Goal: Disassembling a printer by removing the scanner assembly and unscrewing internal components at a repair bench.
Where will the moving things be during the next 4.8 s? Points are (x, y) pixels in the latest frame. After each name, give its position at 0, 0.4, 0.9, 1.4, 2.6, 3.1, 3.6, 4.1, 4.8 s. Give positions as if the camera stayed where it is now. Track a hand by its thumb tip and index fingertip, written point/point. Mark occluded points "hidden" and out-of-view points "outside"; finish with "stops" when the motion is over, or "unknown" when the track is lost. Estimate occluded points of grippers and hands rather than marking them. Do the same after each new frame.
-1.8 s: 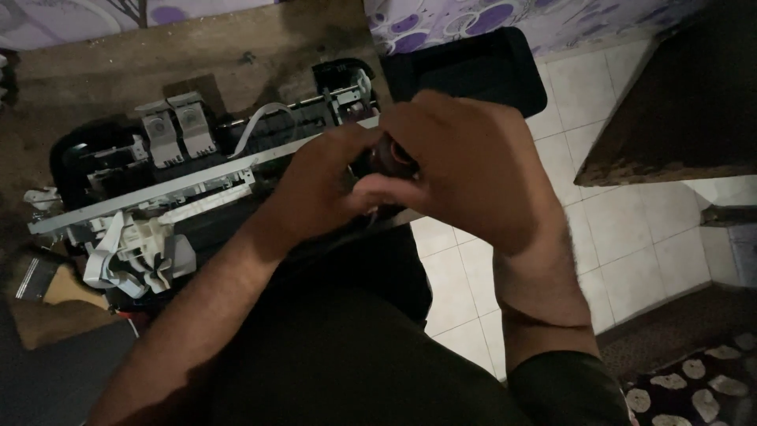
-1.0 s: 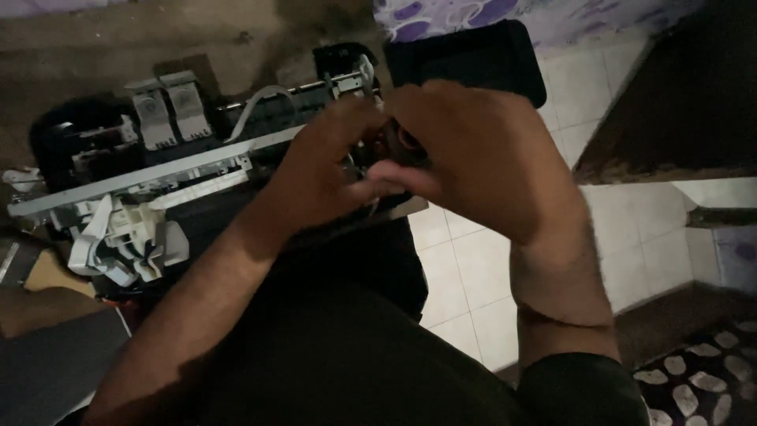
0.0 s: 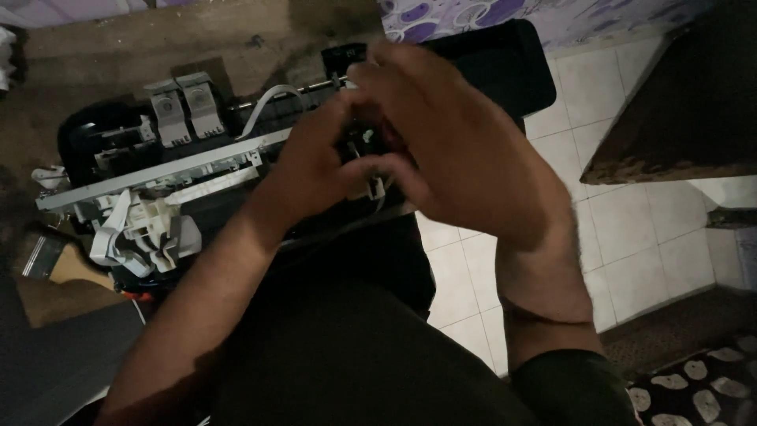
red and black screwdriver: (384, 137) (383, 139) (390, 135) (403, 132) (396, 133) (397, 123) (384, 131) (366, 135) (371, 146)
left hand: (391, 161)/(389, 109) (404, 174)/(399, 109) (403, 175)/(399, 103) (405, 186)/(404, 113) (383, 161)/(391, 119) (381, 154)/(392, 106) (378, 158)/(390, 113) (305, 178)/(296, 125) outside
right hand: (380, 157)/(356, 77) (376, 170)/(358, 80) (401, 165)/(366, 99) (384, 163)/(400, 113) (395, 164)/(378, 97) (386, 155)/(376, 97) (380, 165)/(357, 98) (360, 153)/(369, 94) (357, 151)/(368, 102)

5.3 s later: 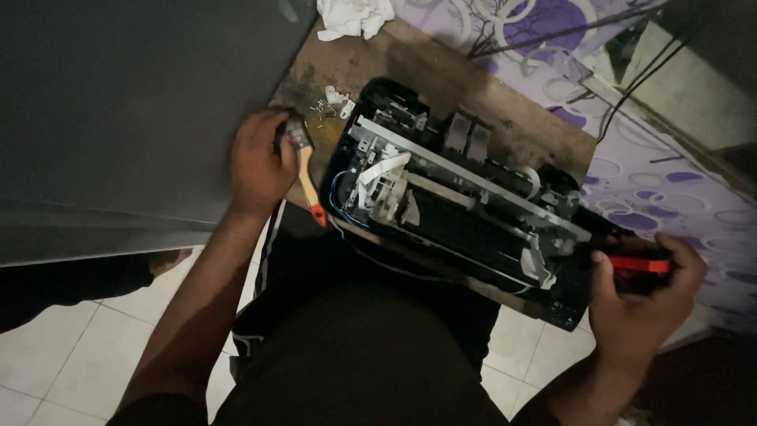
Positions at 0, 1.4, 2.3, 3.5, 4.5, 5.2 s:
red and black screwdriver: (627, 262) (633, 244) (742, 353) (644, 203) (545, 142) (554, 182)
left hand: (285, 136)/(286, 117) (330, 123)/(330, 109) (319, 106)/(318, 102) (571, 276)/(571, 274) (517, 269)/(519, 260) (545, 288)/(550, 269)
right hand: (600, 251)/(664, 237) (612, 237)/(674, 220) (722, 336)/outside (622, 228)/(635, 186) (584, 189)/(620, 149) (512, 283)/(525, 273)

